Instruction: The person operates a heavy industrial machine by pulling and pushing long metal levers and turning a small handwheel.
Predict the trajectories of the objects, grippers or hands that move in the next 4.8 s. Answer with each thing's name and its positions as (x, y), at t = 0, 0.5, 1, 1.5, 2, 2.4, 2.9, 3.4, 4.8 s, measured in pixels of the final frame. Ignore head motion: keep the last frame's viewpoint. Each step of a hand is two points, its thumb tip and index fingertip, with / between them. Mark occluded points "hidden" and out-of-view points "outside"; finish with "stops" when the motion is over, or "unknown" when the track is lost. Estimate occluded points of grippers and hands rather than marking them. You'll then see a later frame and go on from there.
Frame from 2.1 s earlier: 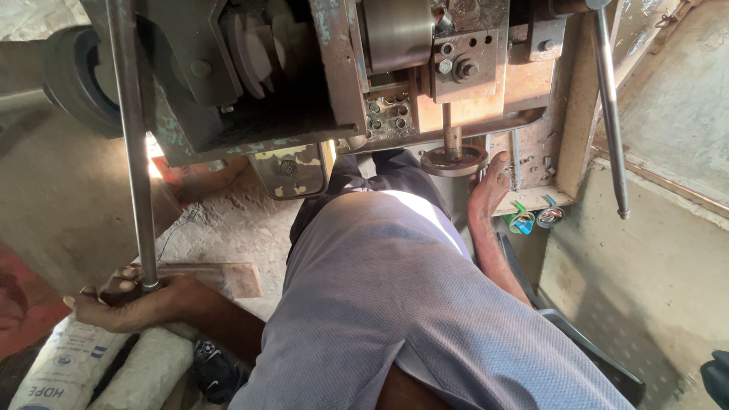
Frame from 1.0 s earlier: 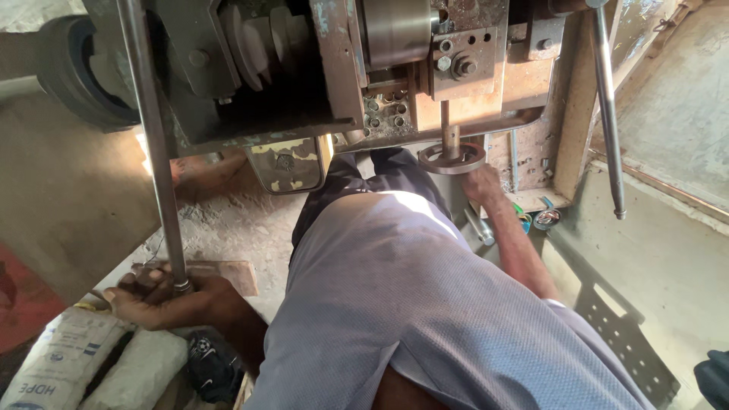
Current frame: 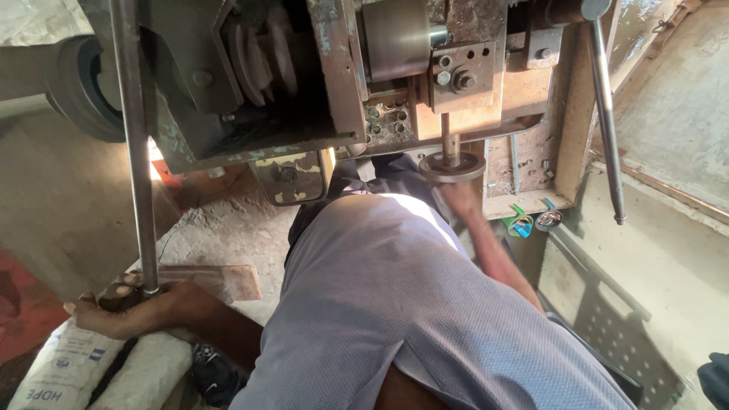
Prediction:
long steel lever: (138, 148) (131, 146) (133, 147) (147, 145) (151, 152) (169, 155) (144, 153) (138, 150) (141, 156)
left hand: (115, 288)/(76, 296) (117, 278)/(74, 302) (124, 276)/(82, 301) (118, 288)/(89, 295) (132, 273)/(85, 304) (163, 268)/(115, 299) (112, 289)/(77, 299) (111, 285)/(80, 293) (132, 275)/(83, 312)
right hand: (437, 174)/(439, 164) (491, 163)/(459, 176) (507, 163)/(473, 179) (451, 175)/(447, 198) (443, 187)/(440, 188) (460, 172)/(465, 164) (467, 173)/(462, 168) (484, 165)/(458, 179) (428, 186)/(423, 188)

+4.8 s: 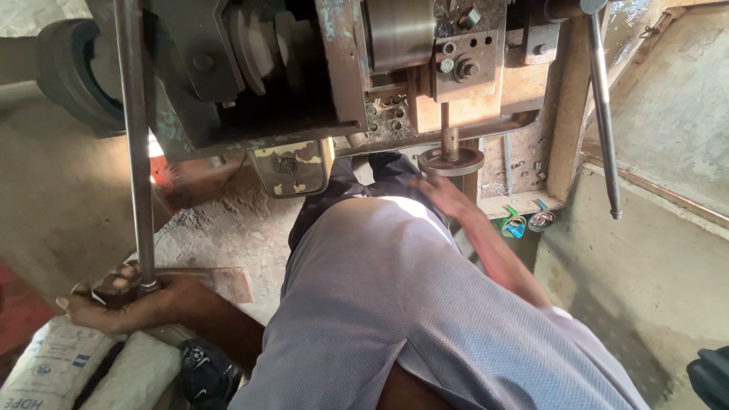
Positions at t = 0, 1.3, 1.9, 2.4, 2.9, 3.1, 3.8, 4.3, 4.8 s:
long steel lever: (138, 143) (135, 138) (138, 139) (136, 138) (153, 141) (148, 138) (141, 135) (143, 140) (142, 142)
left hand: (127, 266)/(76, 303) (115, 276)/(67, 302) (95, 292)/(71, 283) (120, 266)/(73, 301) (147, 270)/(101, 297) (134, 276)/(91, 297) (102, 283)/(77, 293) (96, 296)/(83, 285) (121, 277)/(75, 303)
right hand: (426, 183)/(421, 184) (494, 158)/(465, 170) (474, 162)/(459, 191) (448, 184)/(444, 184) (438, 165)/(438, 162) (418, 166)/(418, 166) (442, 175)/(434, 183) (506, 159)/(475, 180) (481, 161)/(459, 174)

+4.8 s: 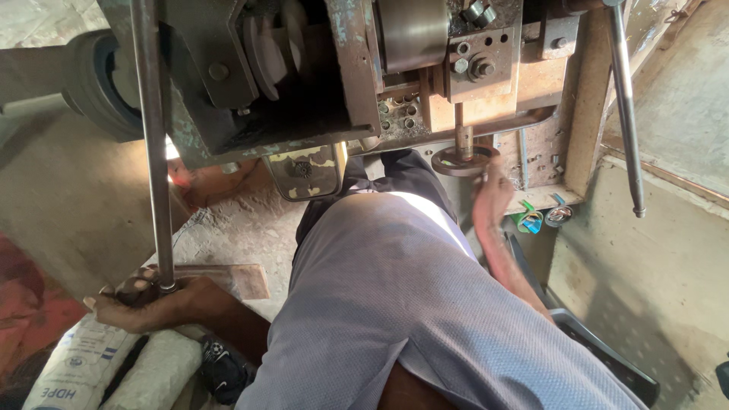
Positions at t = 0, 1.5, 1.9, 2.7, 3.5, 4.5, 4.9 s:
left hand: (137, 275)/(94, 300) (127, 275)/(84, 295) (134, 277)/(95, 303) (125, 289)/(98, 290) (170, 266)/(120, 304) (132, 273)/(90, 302) (129, 281)/(88, 297)
right hand: (492, 159)/(470, 172) (468, 168)/(464, 162) (491, 162)/(474, 166) (467, 164)/(453, 182) (465, 165)/(464, 155) (442, 178)/(436, 181) (511, 156)/(481, 166)

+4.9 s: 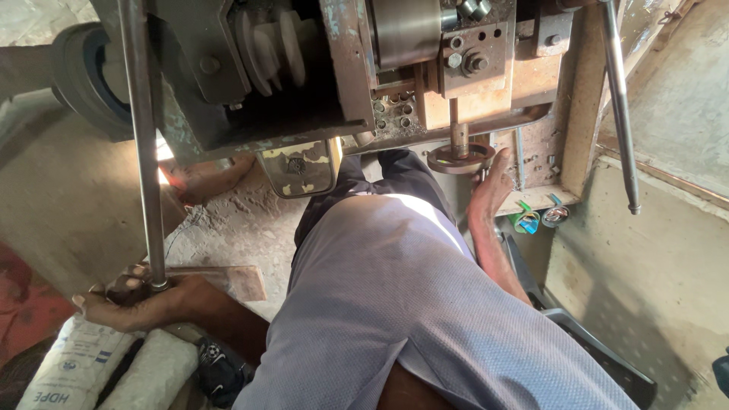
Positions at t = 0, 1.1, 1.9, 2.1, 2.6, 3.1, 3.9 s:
long steel lever: (146, 142) (146, 146) (165, 149) (149, 146) (143, 143) (142, 143) (140, 150)
left hand: (127, 283)/(86, 299) (123, 277)/(77, 291) (166, 268)/(121, 293) (137, 272)/(95, 305) (124, 281)/(86, 298) (117, 285)/(93, 289) (135, 283)/(92, 304)
right hand: (508, 152)/(479, 163) (432, 176)/(429, 179) (439, 161)/(432, 156) (425, 172)/(427, 169) (436, 179)/(434, 177) (507, 154)/(476, 171) (455, 163)/(452, 164)

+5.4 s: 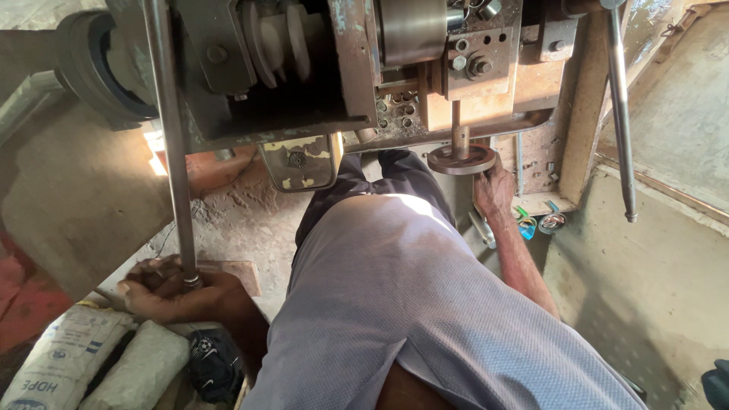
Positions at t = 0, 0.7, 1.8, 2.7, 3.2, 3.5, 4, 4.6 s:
long steel lever: (174, 141) (151, 137) (172, 157) (147, 138) (175, 143) (177, 145) (156, 137) (147, 133)
left hand: (178, 257)/(125, 287) (95, 294)/(100, 274) (102, 292)/(108, 259) (136, 268)/(86, 296) (185, 258)/(133, 291) (179, 262)/(136, 290) (130, 264)/(93, 283) (76, 302)/(101, 272)
right hand: (478, 163)/(482, 151) (471, 167)/(467, 161) (526, 153)/(496, 163) (473, 171)/(468, 175) (469, 166)/(480, 149) (454, 167)/(454, 160) (434, 173)/(436, 174) (455, 169)/(449, 179)

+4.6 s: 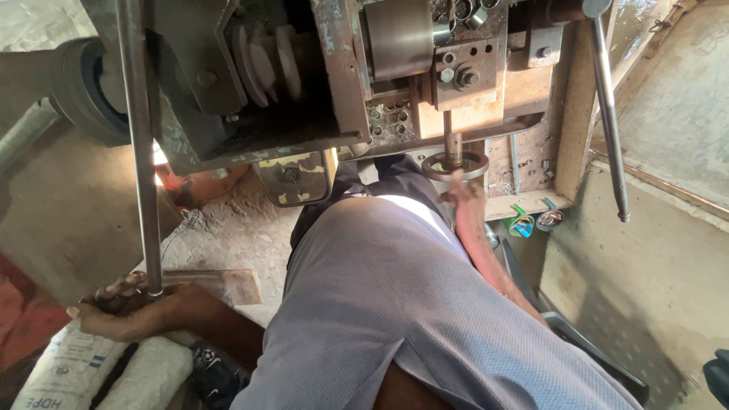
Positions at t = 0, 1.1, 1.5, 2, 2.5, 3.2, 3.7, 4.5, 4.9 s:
long steel lever: (142, 148) (148, 151) (144, 154) (175, 157) (183, 156) (155, 146) (145, 136) stops
left hand: (73, 317)/(98, 287) (112, 291)/(88, 288) (96, 313)/(88, 289) (188, 275)/(143, 300) (193, 278)/(153, 297) (125, 303)/(108, 294) (80, 312)/(104, 290) (93, 313)/(104, 285) (93, 316)/(102, 285)
right hand: (449, 176)/(443, 186) (425, 175)/(424, 184) (432, 188)/(431, 187) (462, 174)/(468, 162) (460, 175)/(462, 160) (425, 167)/(431, 167) (434, 175)/(433, 165) (511, 158)/(481, 182) (479, 163)/(464, 195)

